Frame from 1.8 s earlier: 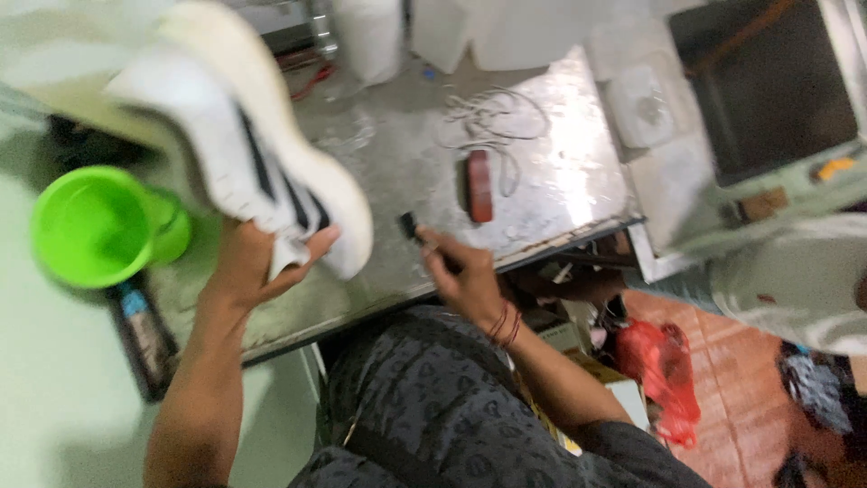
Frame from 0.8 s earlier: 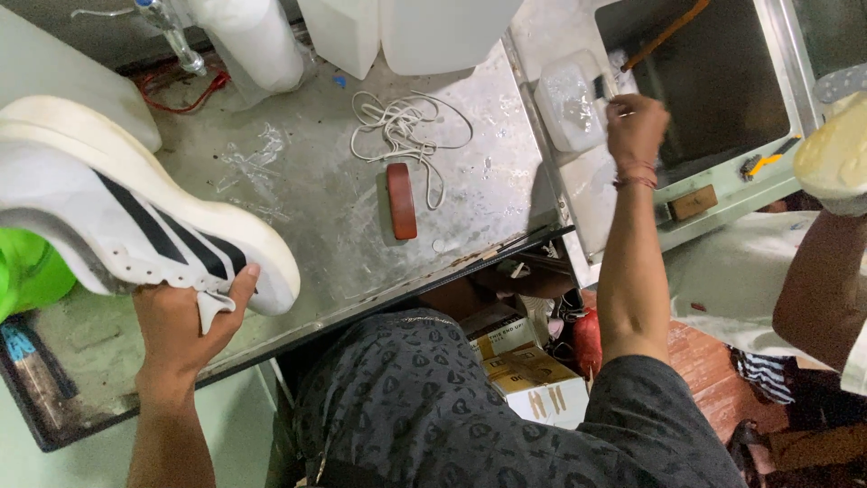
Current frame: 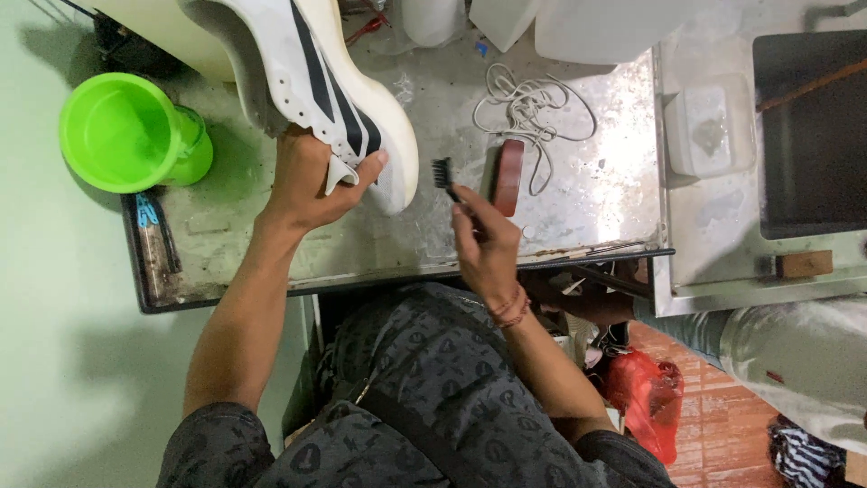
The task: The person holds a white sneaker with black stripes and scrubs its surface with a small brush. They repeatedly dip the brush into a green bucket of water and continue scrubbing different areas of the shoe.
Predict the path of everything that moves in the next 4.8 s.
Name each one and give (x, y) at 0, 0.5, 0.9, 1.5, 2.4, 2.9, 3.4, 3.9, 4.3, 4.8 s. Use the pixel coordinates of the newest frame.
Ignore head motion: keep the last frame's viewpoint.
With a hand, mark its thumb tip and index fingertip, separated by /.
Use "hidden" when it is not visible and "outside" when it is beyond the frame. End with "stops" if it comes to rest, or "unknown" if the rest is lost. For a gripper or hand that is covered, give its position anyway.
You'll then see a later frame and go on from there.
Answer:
white sneaker with black stripes: (314, 81) (284, 77) (313, 97) (305, 89) (312, 94) (324, 100) (324, 96) (304, 98) (317, 113) (311, 112)
small black brush: (451, 191) (404, 197) (400, 188) (401, 198) (413, 218) (414, 192) (409, 194) (402, 214) (410, 200) (405, 209)
left hand: (375, 152)/(356, 155) (350, 150)/(328, 160) (358, 184)/(336, 188) (363, 183)/(325, 200) (350, 180)/(330, 187) (360, 178)/(324, 200) (368, 183)/(327, 202) (358, 176)/(331, 198) (359, 201)/(346, 200) (343, 198)/(330, 197)
right hand: (459, 210)/(455, 189) (416, 224)/(406, 202) (412, 214)/(399, 188) (406, 227)/(398, 202) (421, 243)/(415, 220) (419, 215)/(413, 195) (415, 220)/(409, 201) (410, 244)/(404, 221) (418, 227)/(411, 207) (417, 234)/(406, 213)

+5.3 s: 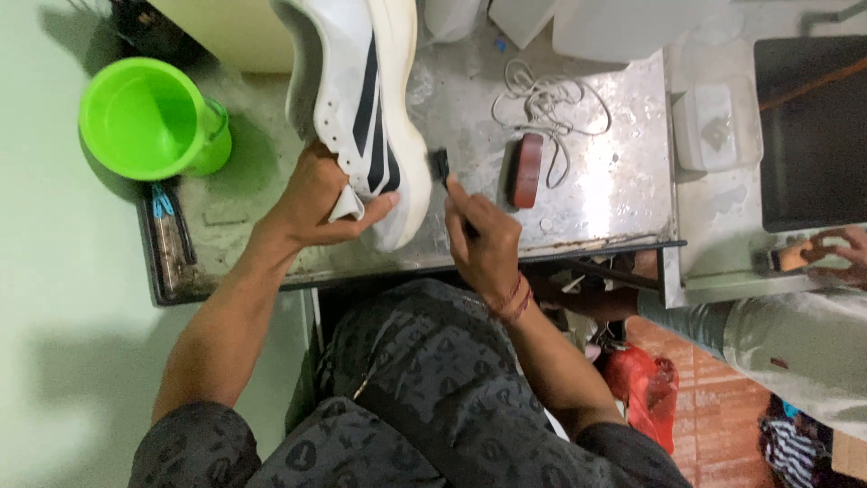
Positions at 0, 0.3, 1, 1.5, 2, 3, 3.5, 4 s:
white sneaker with black stripes: (360, 106) (361, 106) (356, 99) (346, 94) (350, 95) (348, 104) (338, 95) (345, 97)
small black brush: (446, 179) (443, 180) (434, 179) (429, 202) (416, 200) (427, 198) (434, 189) (437, 172)
left hand: (385, 192)/(373, 193) (389, 193)/(377, 188) (384, 185)/(374, 180) (383, 189)/(366, 183) (386, 180)/(365, 185) (377, 194)/(359, 195) (377, 182)/(359, 179) (380, 181)/(368, 176)
right hand: (454, 203)/(448, 182) (451, 205)/(446, 183) (443, 205)/(439, 179) (436, 226)/(429, 204) (427, 229)/(415, 207) (440, 223)/(429, 202) (443, 216)/(433, 199) (449, 199)/(439, 178)

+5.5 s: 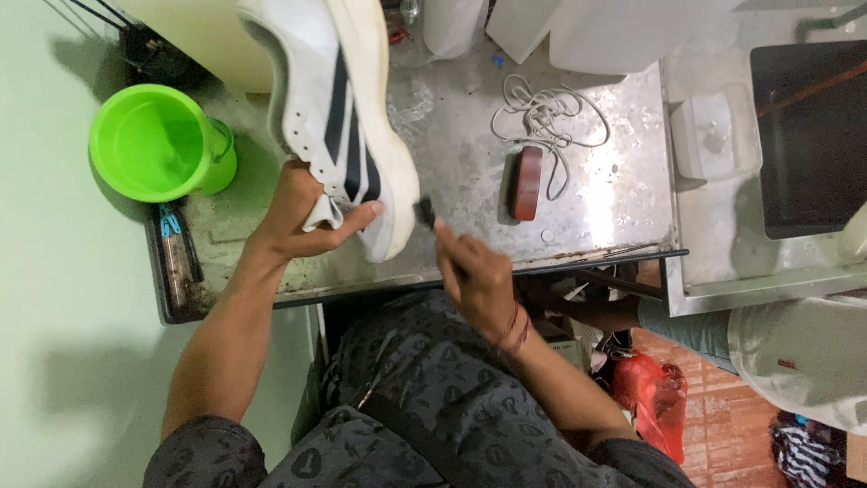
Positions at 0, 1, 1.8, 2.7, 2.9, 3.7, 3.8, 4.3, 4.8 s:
white sneaker with black stripes: (337, 119) (373, 137) (354, 122) (360, 123) (346, 115) (356, 125) (347, 119) (370, 130) (350, 134)
small black brush: (432, 222) (431, 187) (427, 215) (416, 189) (421, 213) (425, 192) (423, 219) (412, 195) (420, 220)
left hand: (373, 196)/(358, 194) (389, 217)/(363, 224) (377, 211)/(356, 212) (381, 212)/(361, 215) (376, 208)/(362, 199) (372, 212)/(350, 216) (369, 209)/(350, 210) (384, 217)/(353, 219) (377, 216)/(349, 224)
right hand: (444, 247)/(433, 224) (442, 211)/(434, 191) (438, 234)/(427, 218) (430, 214)/(417, 194) (434, 237)/(422, 220) (435, 217)/(425, 199) (436, 240)/(425, 221) (425, 219)/(414, 199) (431, 244)/(419, 228)

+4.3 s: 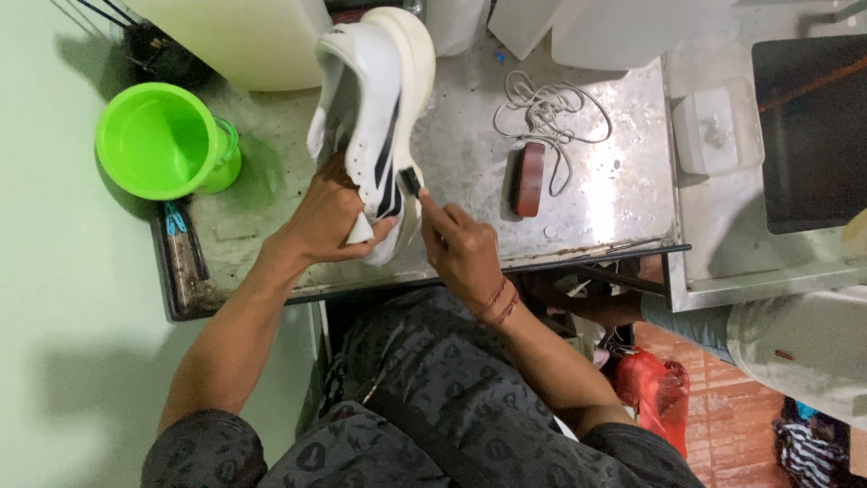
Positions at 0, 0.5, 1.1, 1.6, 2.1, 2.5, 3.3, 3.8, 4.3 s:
white sneaker with black stripes: (377, 129) (357, 132) (349, 119) (350, 128) (337, 119) stops
small black brush: (417, 192) (426, 217) (429, 224) (428, 211) (419, 224) (420, 200) (425, 185) (429, 210) (425, 194)
left hand: (390, 215)/(359, 217) (384, 213)/(356, 221) (377, 212)/(358, 217) (374, 204)/(354, 204) (363, 195)/(348, 199) (372, 202)/(358, 196) (367, 196)/(351, 194) (363, 205)/(350, 207) (366, 199)/(349, 200)
right hand: (430, 217)/(420, 196) (437, 242)/(425, 225) (441, 246)/(432, 227) (445, 231)/(431, 211) (435, 244)/(419, 224) (436, 224)/(422, 204) (440, 213)/(428, 187) (441, 232)/(428, 211) (436, 219)/(427, 195)

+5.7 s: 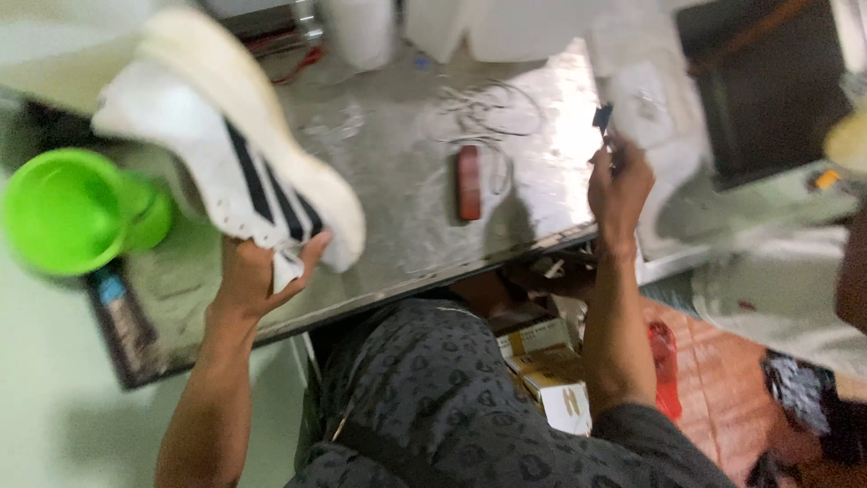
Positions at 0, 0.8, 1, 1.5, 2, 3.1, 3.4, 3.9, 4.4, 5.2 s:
white sneaker with black stripes: (237, 152) (302, 189) (291, 174) (258, 167) (261, 178) (236, 174) (227, 176) (238, 183) (219, 183) (237, 181)
small black brush: (606, 131) (659, 128) (657, 111) (377, 215) (366, 214) (360, 241) (351, 246) (340, 223) (351, 254) (345, 229)
left hand: (326, 232)/(304, 239) (359, 224)/(312, 231) (334, 208)/(306, 217) (313, 208)/(298, 198) (313, 231)/(307, 235) (289, 227)/(286, 235) (282, 230)/(277, 235) (289, 238)/(283, 251) (278, 239)/(273, 251) (289, 238)/(282, 261)
right hand: (604, 150)/(606, 135) (664, 137)/(661, 131) (658, 129)/(660, 124) (390, 231)/(376, 214) (383, 235)/(366, 218) (379, 262)/(361, 242) (369, 264)/(351, 249) (363, 242)/(342, 225) (370, 272)/(351, 257) (367, 248)/(346, 231)

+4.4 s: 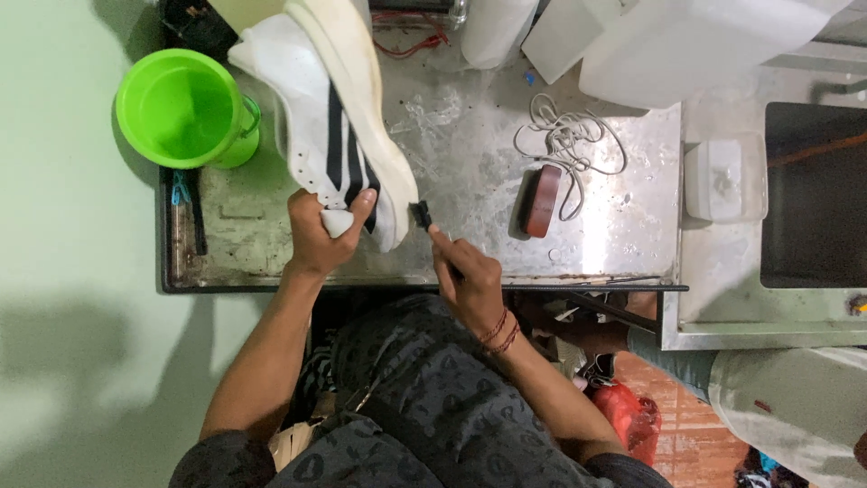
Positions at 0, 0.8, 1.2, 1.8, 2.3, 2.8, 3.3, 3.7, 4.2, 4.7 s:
white sneaker with black stripes: (333, 122) (352, 125) (346, 121) (361, 132) (369, 146) (372, 152) (379, 178) (382, 191) (376, 186) (366, 153)
small black brush: (428, 226) (434, 201) (429, 214) (413, 214) (411, 204) (405, 187) (408, 199) (420, 170) (403, 217) (408, 201)
left hand: (368, 191)/(356, 202) (379, 193)/(363, 213) (364, 196)/(355, 185) (386, 187)/(357, 216) (386, 194)/(361, 214) (389, 198)/(368, 214) (375, 215)/(355, 230) (373, 215)/(354, 234) (367, 211)/(349, 228) (378, 202)/(364, 213)
right hand: (439, 249)/(429, 229) (446, 225)/(436, 202) (441, 236)/(429, 217) (426, 239)/(414, 218) (422, 230)/(408, 210) (418, 212)/(406, 193) (422, 224)/(408, 207) (437, 195)/(422, 177) (422, 242)/(406, 225) (420, 225)/(410, 207)

